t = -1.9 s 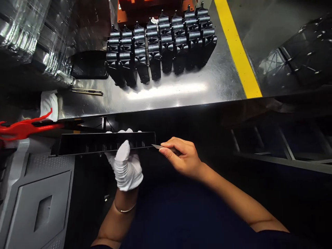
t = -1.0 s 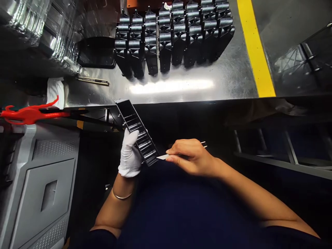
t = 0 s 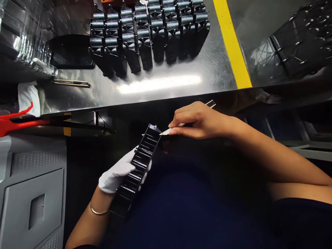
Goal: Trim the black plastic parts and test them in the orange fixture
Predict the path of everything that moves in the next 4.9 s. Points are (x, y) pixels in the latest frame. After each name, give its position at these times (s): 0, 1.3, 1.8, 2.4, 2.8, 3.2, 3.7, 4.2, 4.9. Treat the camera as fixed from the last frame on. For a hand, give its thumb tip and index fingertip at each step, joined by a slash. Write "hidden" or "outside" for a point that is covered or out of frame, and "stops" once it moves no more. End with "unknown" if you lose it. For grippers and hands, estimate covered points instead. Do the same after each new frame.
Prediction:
black plastic part: (136, 170) hidden (148, 167) (152, 137) (148, 142) (153, 146) (156, 148) (150, 145) (154, 152)
slim metal trimming knife: (187, 120) (182, 128) (185, 133) (181, 131) (180, 132) (188, 133) (188, 132) (190, 132) (183, 135)
right hand: (172, 134)/(174, 132) (163, 125)/(166, 131) (163, 132)/(171, 138) (164, 132)/(169, 135) (169, 139)/(170, 135) (164, 156)/(180, 142) (166, 157)/(185, 143) (171, 136)/(175, 140) (175, 167)/(181, 146)

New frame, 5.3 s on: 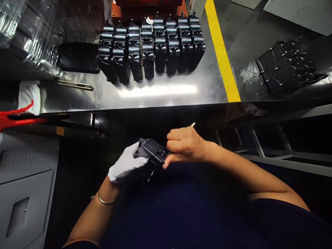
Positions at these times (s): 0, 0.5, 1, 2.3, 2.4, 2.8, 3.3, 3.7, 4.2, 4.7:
black plastic part: (150, 158) (151, 159) (152, 138) (140, 143) (138, 142) (138, 142) (141, 143) (140, 145) (144, 148) (146, 147)
slim metal trimming knife: (179, 140) (179, 144) (178, 133) (170, 131) (170, 138) (167, 140) (173, 153) (175, 149) (176, 148) (178, 143)
left hand: (150, 159)/(152, 149) (151, 157)/(152, 149) (143, 137)/(131, 126) (138, 145)/(143, 136) (138, 143)/(142, 135) (139, 143)/(142, 138) (145, 157)/(147, 140) (145, 149)/(146, 140) (145, 148)/(147, 141) (146, 147)/(151, 142)
right hand: (163, 169)/(174, 149) (165, 167)/(179, 152) (165, 136)/(165, 135) (165, 130)/(164, 133) (164, 136)/(163, 138) (160, 138)/(158, 138) (166, 182)/(173, 164) (162, 164)/(173, 155) (162, 159)/(175, 153) (161, 155)/(174, 151)

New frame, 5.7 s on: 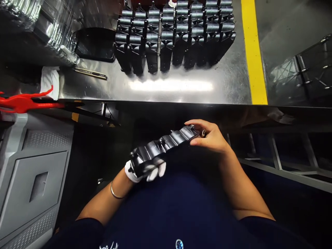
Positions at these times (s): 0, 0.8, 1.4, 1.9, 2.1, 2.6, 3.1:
black plastic part: (163, 147) (145, 134) (143, 138) (146, 139) (149, 140) (150, 144) (148, 140)
slim metal trimming knife: (203, 133) (186, 133) (175, 143) (180, 139) (182, 138) (185, 129) (191, 146)
right hand: (187, 142)/(184, 124) (170, 133)/(169, 136) (167, 145)/(166, 144) (161, 152)/(173, 143) (166, 146)/(175, 144) (168, 140)/(175, 139) (175, 149)/(181, 156)

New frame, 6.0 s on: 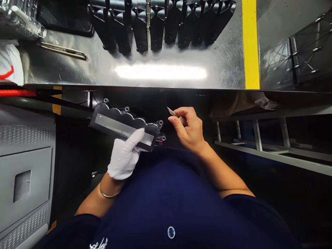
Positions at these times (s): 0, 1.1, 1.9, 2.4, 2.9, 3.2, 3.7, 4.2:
black plastic part: hidden (135, 129) (148, 131) (152, 132) (155, 131) (158, 145) stops
slim metal trimming knife: (178, 118) (186, 134) (192, 124) (190, 126) (187, 126) (179, 131) (176, 130) (179, 136)
right hand: (169, 118)/(170, 114) (167, 147)/(178, 147) (168, 151)/(184, 137) (168, 151)/(165, 137) (168, 130)/(165, 122) (168, 131)/(164, 132) (168, 126)/(170, 135) (168, 137)/(181, 145)

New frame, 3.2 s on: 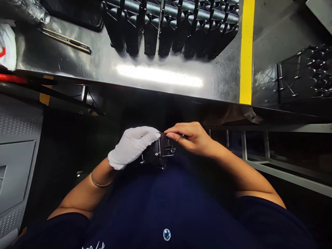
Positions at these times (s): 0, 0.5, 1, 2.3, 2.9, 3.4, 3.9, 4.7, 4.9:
black plastic part: (158, 149) (157, 147) (157, 149) (159, 150) (160, 151) (156, 145) (156, 143) (157, 143) (153, 137)
slim metal trimming knife: (179, 137) (177, 136) (180, 142) (181, 144) (185, 145) (185, 139) (185, 137) (183, 145) (183, 129)
left hand: (160, 134)/(158, 137) (155, 132)/(154, 135) (155, 134)/(153, 137) (158, 134)/(155, 139) (158, 135)/(153, 141) (154, 128)/(149, 138) (154, 122)/(145, 137) (155, 122)/(147, 137) (150, 115)/(149, 129)
right hand: (169, 136)/(164, 136) (170, 131)/(170, 140) (169, 142)/(180, 150) (172, 145)/(186, 153) (166, 166)/(182, 152) (162, 154)/(179, 146) (163, 150)/(176, 143) (169, 156)/(177, 153) (179, 132)/(171, 134)

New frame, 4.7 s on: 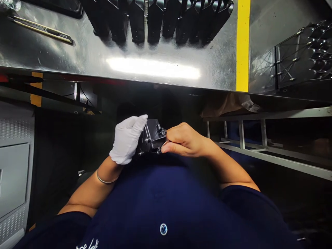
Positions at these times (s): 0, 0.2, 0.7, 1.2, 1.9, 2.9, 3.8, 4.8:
black plastic part: (151, 136) (147, 131) (148, 134) (147, 134) (149, 131) (151, 131) (156, 121) (151, 122)
slim metal trimming knife: (177, 137) (177, 120) (182, 121) (182, 122) (180, 127) (181, 133) (181, 118) (175, 120)
left hand: (148, 115)/(141, 131) (143, 108)/(143, 123) (145, 109)/(147, 123) (144, 109)/(146, 124) (140, 110)/(142, 122) (141, 111)/(139, 125) (163, 128)/(162, 121) (155, 124)/(154, 119)
right hand: (163, 149)/(172, 146) (172, 123)/(165, 127) (163, 117)/(165, 122) (162, 119)/(166, 123) (166, 130)/(168, 136) (157, 154)/(176, 142) (170, 115)/(167, 113) (168, 119)/(162, 113)

